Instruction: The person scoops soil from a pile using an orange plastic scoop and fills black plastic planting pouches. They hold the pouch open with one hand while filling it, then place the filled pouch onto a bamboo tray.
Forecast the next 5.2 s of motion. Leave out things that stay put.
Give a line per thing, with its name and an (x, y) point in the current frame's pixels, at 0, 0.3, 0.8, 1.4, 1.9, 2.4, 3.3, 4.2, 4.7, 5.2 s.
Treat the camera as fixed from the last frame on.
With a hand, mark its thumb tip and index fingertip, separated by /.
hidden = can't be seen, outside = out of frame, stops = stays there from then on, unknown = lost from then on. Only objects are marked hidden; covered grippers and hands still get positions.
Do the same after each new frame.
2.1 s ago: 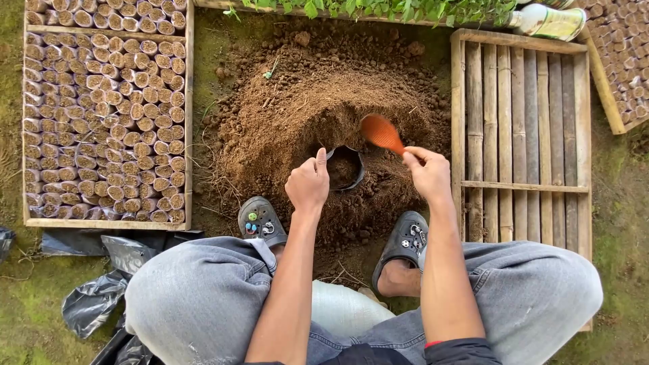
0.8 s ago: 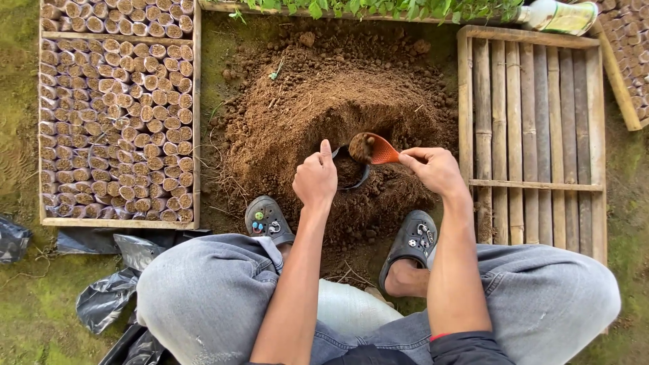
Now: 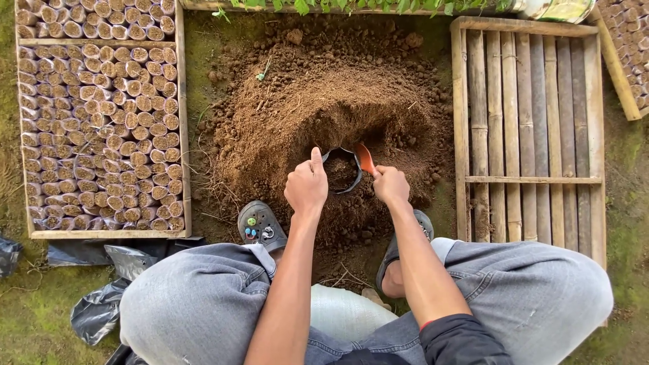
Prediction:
orange plastic scoop: (367, 161) (372, 153) (363, 157) (386, 158) (378, 145) (379, 131) (373, 162) (374, 161) (400, 149) (383, 161)
left hand: (315, 150)/(322, 180) (316, 152)/(320, 183) (315, 156)/(320, 182) (314, 156)/(320, 183) (313, 157)/(319, 183) (312, 157)/(317, 182) (313, 159)/(318, 183) (320, 173)/(313, 195) stops
right hand: (374, 174)/(370, 172) (384, 165)/(379, 166) (388, 173)/(382, 165) (391, 180)/(390, 174) (389, 161)/(387, 158) (400, 156)/(394, 145) (388, 176)/(387, 174) (396, 174)/(392, 169) (411, 168)/(411, 163) (390, 178)/(387, 173)

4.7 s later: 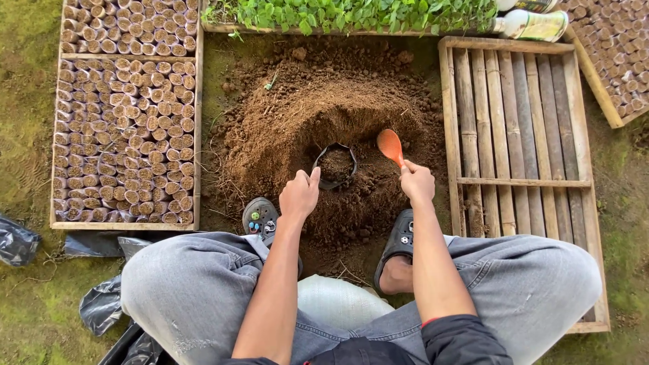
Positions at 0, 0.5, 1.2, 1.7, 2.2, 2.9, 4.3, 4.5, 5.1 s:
orange plastic scoop: (392, 149) (377, 160) (381, 156) (355, 150) (387, 165) (366, 143) (342, 136) (349, 129) (591, 62)
black plastic planting pouch: (336, 166) (337, 164) (336, 164) (335, 166) (337, 164) (333, 166) (338, 165) (338, 162) (500, 128)
left hand: (319, 168)/(310, 188) (318, 165)/(309, 186) (320, 163)/(311, 181) (313, 160)/(310, 173) (321, 161)/(319, 158) (281, 138)/(268, 130) (328, 163)/(322, 173) (326, 160)/(325, 173) (474, 112)/(436, 145)
right hand: (404, 167)/(404, 163) (384, 176)/(381, 172) (392, 170)/(386, 174) (381, 166)/(374, 161) (398, 185)/(396, 179) (383, 156)/(380, 158) (353, 161)/(353, 171) (356, 156)/(354, 163) (551, 107)/(546, 142)

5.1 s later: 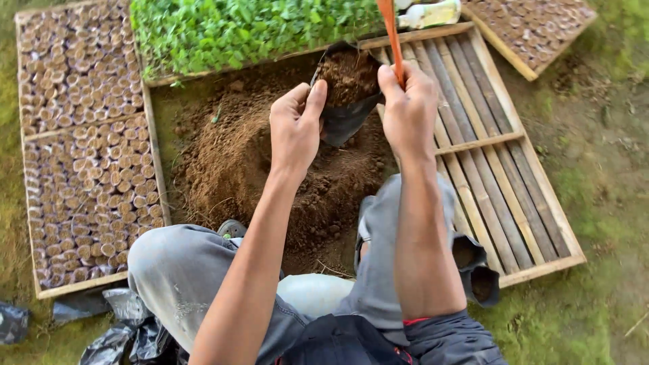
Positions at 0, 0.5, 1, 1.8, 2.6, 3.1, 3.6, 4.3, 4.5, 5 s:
orange plastic scoop: (390, 25) (538, 110) (508, 184) (462, 200) (465, 196) (467, 198) (471, 199) (471, 166) (448, 123) (108, 191)
black plastic planting pouch: (347, 91) (501, 155) (475, 203) (455, 214) (452, 216) (453, 214) (454, 213) (459, 228) (459, 228) hidden
left hand: (322, 84)/(305, 117) (468, 141)/(454, 165) (453, 197)/(442, 209) (440, 215)/(433, 222) (442, 215)/(425, 226) (444, 214)/(431, 223) (444, 215)/(430, 224) (454, 180)/(446, 193) (453, 150)/(448, 164) (110, 204)/(159, 204)
right hand: (384, 66)/(390, 94) (532, 144)/(529, 168) (500, 209)/(493, 221) (468, 221)/(465, 229) (466, 215)/(466, 221) (466, 218)/(464, 225) (470, 221)/(468, 227) (480, 190)/(471, 204) (461, 154)/(458, 170) (166, 204)/(177, 197)

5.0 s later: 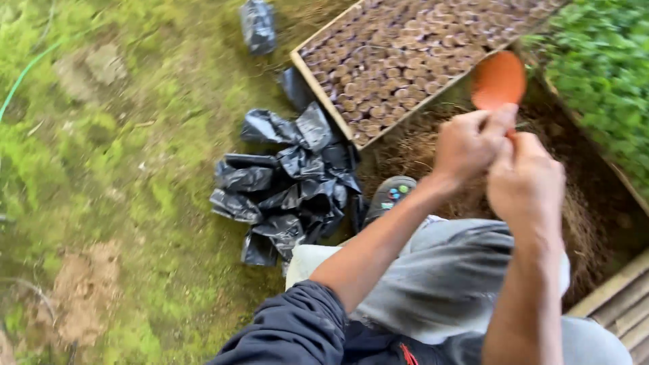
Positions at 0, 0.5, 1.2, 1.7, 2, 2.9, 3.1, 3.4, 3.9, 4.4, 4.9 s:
orange plastic scoop: (499, 89) (322, 148) (323, 157) (342, 137) (466, 51) outside outside outside outside outside outside
black plastic planting pouch: (324, 199) (324, 199) (315, 189) (337, 167) (424, 92) (565, 179) (570, 194) (569, 201) (575, 191) (589, 182) (611, 167)
left hand: (509, 107)/(503, 138) (313, 176)/(312, 177) (312, 200)/(305, 200) (347, 164)/(339, 170) (458, 108)/(442, 110) (591, 207)/(589, 208) (598, 210)/(601, 211) (644, 216)/(631, 191) outside/(602, 157) (608, 118)/(600, 149) (626, 107)/(621, 117)
right hand: (506, 144)/(503, 144) (334, 165)/(341, 165) (339, 170)/(342, 169) (356, 157)/(365, 160) (474, 106)/(472, 107) (641, 185)/(634, 201) (631, 199)/(630, 207) outside outside outside outside

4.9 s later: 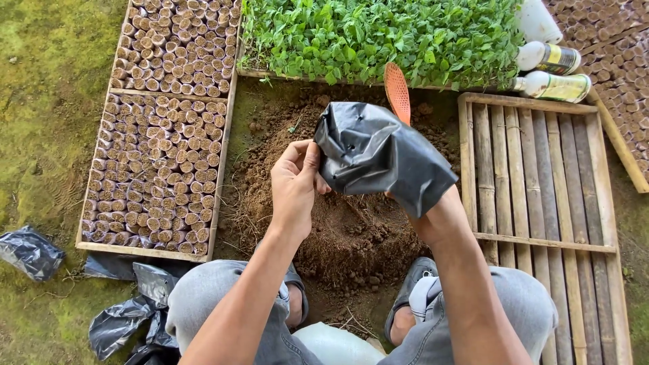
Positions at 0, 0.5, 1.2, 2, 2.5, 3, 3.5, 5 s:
orange plastic scoop: (400, 99) (490, 94) (525, 82) (526, 86) (421, 105) (421, 106) (380, 194) (363, 237)
black plastic planting pouch: (380, 155) (367, 135) (397, 173) (404, 179) (367, 181) (371, 192) (329, 227) (313, 254)
left hand: (313, 145)/(324, 147) (293, 142)/(301, 149) (359, 169)/(343, 135) (349, 159)/(337, 149) (383, 202)/(363, 190) (342, 185)/(340, 173) (307, 232)/(303, 209) (315, 234)/(308, 231)
right hand: (412, 158)/(408, 150) (454, 134)/(451, 151) (456, 140)/(468, 167) (468, 144)/(484, 161) (389, 165)/(407, 178) (404, 161)/(417, 177) (398, 206)/(404, 220) (386, 245)/(388, 254)

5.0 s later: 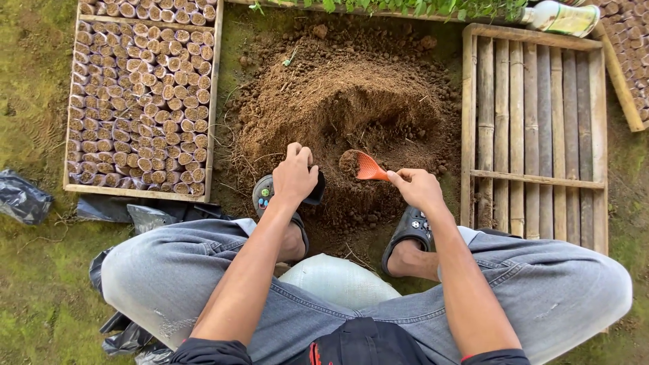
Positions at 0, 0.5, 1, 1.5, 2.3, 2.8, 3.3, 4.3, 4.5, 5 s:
orange plastic scoop: (366, 168) (358, 177) (343, 179) (378, 179) (363, 175) (338, 171) (413, 163) (367, 156) (355, 155) (402, 157)
black plastic planting pouch: (314, 188) (288, 203) (312, 185) (320, 172) (320, 173) (320, 175) (322, 173) (329, 171) (329, 168) (328, 166)
left hand: (316, 168)/(309, 165) (278, 198)/(267, 191) (298, 172)/(291, 174) (300, 171)/(293, 173) (299, 175)/(318, 173) (304, 176)/(310, 163) (309, 180)/(311, 170) (312, 178)/(321, 157) stops
right hand: (389, 174)/(390, 185) (380, 182)/(381, 191) (367, 187)/(367, 191) (394, 190)/(393, 191) (378, 183)/(380, 190) (358, 177)/(361, 178) (419, 191)/(418, 184) (384, 167)/(379, 174) (376, 167)/(373, 171) (413, 180)/(409, 179)

